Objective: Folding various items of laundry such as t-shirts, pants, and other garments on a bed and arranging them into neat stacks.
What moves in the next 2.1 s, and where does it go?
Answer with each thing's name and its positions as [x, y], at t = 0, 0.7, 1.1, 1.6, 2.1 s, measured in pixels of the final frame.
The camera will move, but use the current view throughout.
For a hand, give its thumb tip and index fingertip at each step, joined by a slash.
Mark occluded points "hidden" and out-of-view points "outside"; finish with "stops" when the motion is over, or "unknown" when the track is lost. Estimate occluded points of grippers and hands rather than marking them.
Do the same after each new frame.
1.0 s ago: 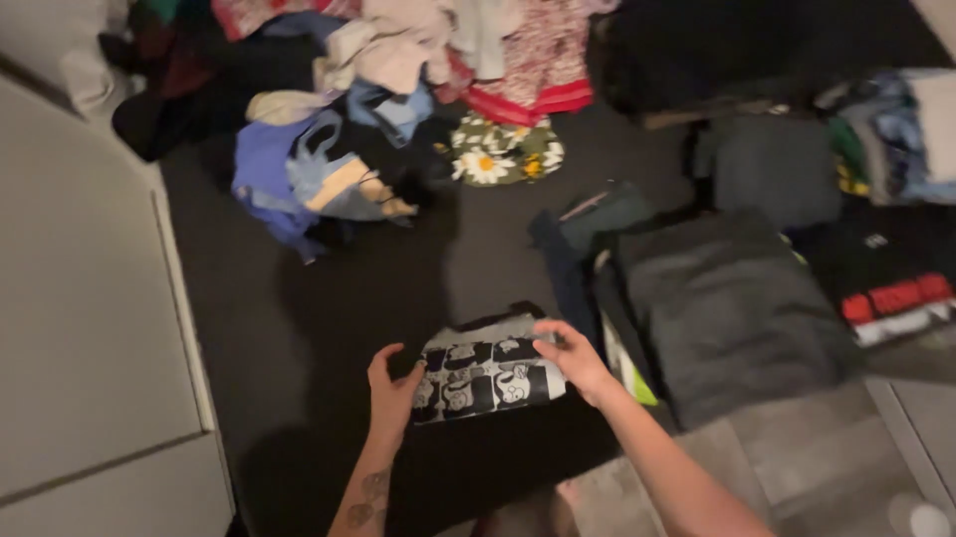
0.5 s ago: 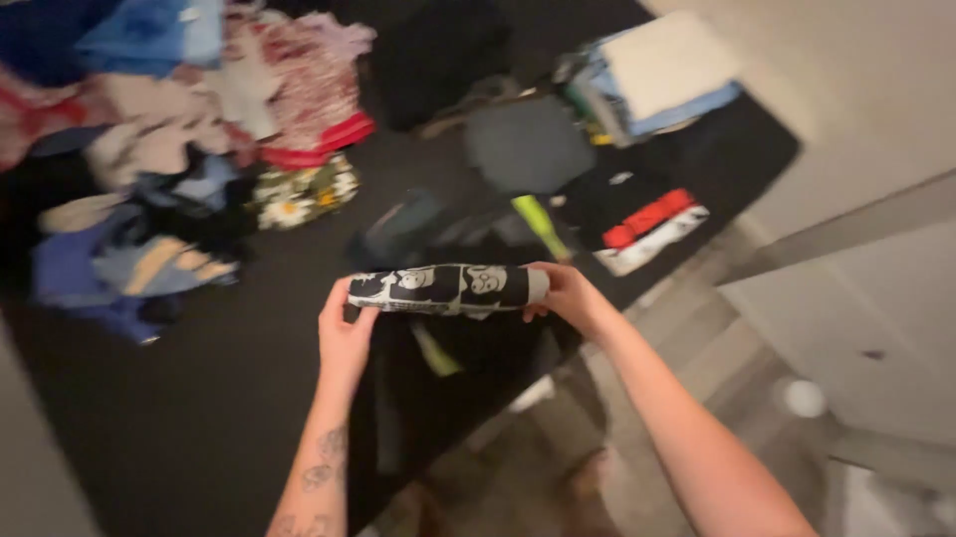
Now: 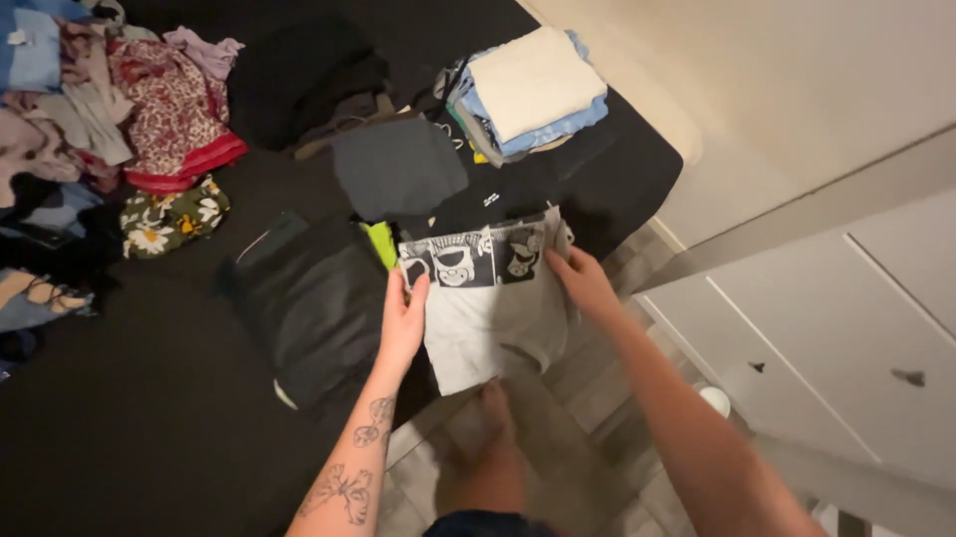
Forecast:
gray t-shirt with black-and-white cartoon print: [487, 298] [498, 228] [500, 230] stops
left hand: [416, 282]/[415, 279] [470, 240]/[445, 231] [497, 253]/[476, 234] [343, 432]/[314, 422] [167, 470]/[154, 457]
right hand: [542, 252]/[544, 249] [527, 199]/[524, 173] [515, 242]/[512, 211] [359, 359]/[338, 326] [242, 369]/[225, 358]

